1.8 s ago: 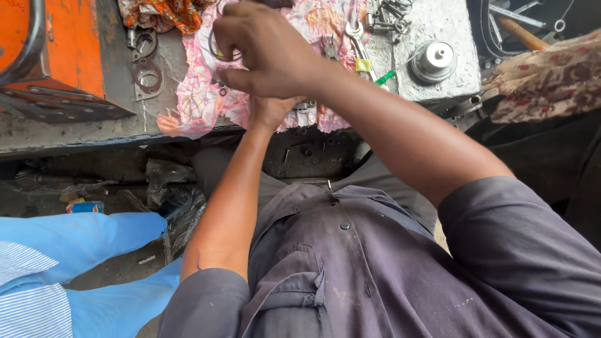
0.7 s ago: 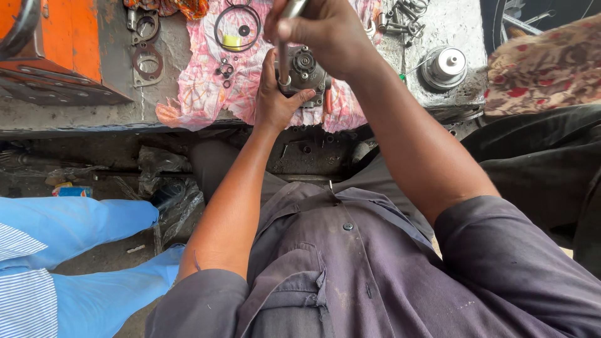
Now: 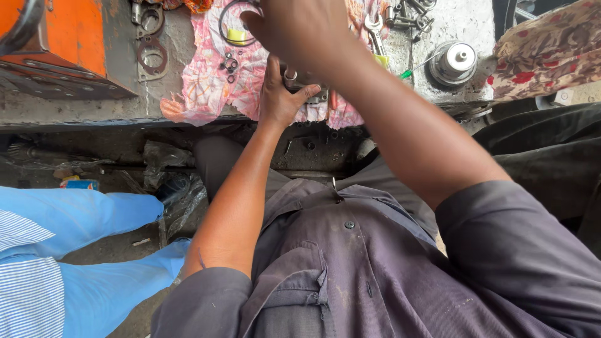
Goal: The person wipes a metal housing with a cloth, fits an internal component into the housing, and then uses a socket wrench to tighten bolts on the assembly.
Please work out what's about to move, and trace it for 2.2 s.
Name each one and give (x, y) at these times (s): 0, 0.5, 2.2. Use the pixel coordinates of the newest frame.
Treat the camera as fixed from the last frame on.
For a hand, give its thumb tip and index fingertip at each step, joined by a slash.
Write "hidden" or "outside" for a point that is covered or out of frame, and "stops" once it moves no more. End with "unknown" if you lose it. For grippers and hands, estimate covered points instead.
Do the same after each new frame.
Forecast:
left hand: (321, 89)/(281, 43) (319, 87)/(279, 41) (313, 80)/(289, 56)

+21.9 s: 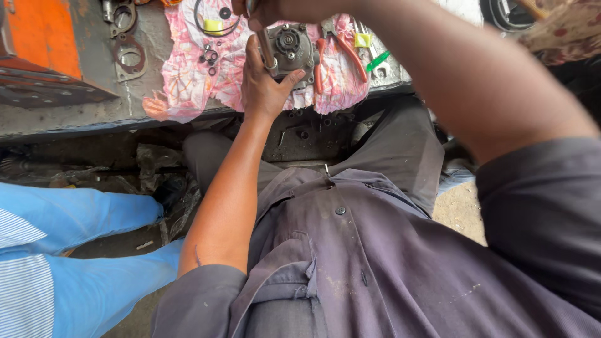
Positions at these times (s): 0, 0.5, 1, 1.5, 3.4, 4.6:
L-shaped steel socket wrench: (261, 34) (262, 32) (262, 40) (276, 35) (268, 48) (248, 38)
left hand: (303, 74)/(255, 34) (307, 71)/(263, 46) (307, 74)/(259, 37) (307, 74)/(255, 37) (305, 74)/(261, 46) (297, 71)/(272, 54)
right hand: (251, 27)/(242, 15) (249, 30)/(247, 11) (253, 24)/(241, 25) (239, 27)/(238, 29) (245, 32)/(246, 28) (247, 76)/(244, 41)

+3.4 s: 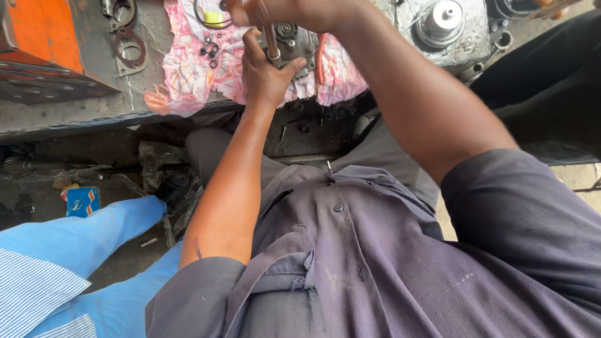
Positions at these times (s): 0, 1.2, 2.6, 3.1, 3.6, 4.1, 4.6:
L-shaped steel socket wrench: (269, 32) (250, 20) (316, 1) (299, 16) outside outside outside
left hand: (304, 63)/(259, 34) (296, 60)/(271, 43) (329, 18)/(325, 17) (325, 23)/(318, 22) (318, 11)/(306, 26) (313, 15)/(306, 24) (330, 26)/outside
right hand: (246, 16)/(247, 12) (251, 58)/(246, 24) outside outside unknown

